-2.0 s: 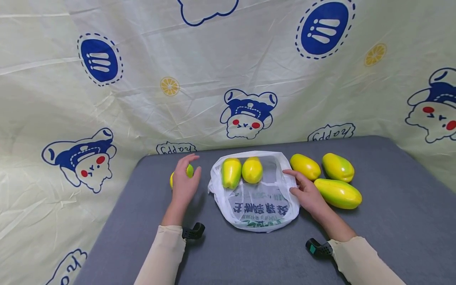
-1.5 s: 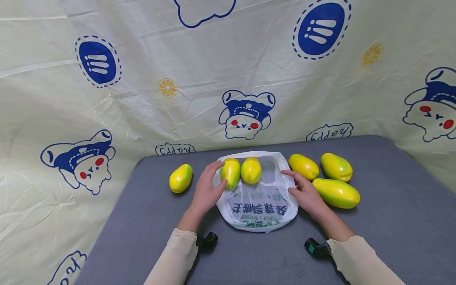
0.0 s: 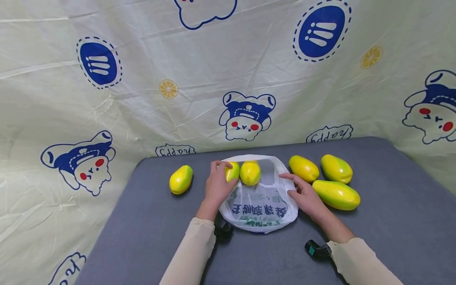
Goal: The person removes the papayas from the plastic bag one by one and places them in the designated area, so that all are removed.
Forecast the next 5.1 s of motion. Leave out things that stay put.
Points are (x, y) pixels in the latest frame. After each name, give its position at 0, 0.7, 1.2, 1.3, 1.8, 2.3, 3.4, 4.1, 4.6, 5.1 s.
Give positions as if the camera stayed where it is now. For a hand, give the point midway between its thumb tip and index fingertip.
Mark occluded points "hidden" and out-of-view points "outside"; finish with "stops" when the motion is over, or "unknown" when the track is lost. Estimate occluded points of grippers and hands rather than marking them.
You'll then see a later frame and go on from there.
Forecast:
yellow-green papaya: (231, 173) (230, 173) (229, 169) (227, 168) (208, 166) (202, 169) (201, 174) stops
left hand: (242, 172) (240, 172) (236, 169) (234, 168) (215, 166) (210, 168) (209, 173) (207, 173) (210, 169) (218, 165)

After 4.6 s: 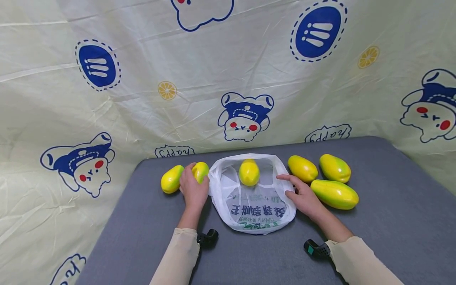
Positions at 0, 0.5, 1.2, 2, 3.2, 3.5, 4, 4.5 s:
long yellow papaya: (249, 173) (249, 173) (249, 173) (249, 172) (252, 173) (252, 174) (243, 176) (220, 190)
left hand: (209, 170) (217, 166) (243, 165) (251, 163) (259, 168) (259, 169) (250, 173) (226, 186)

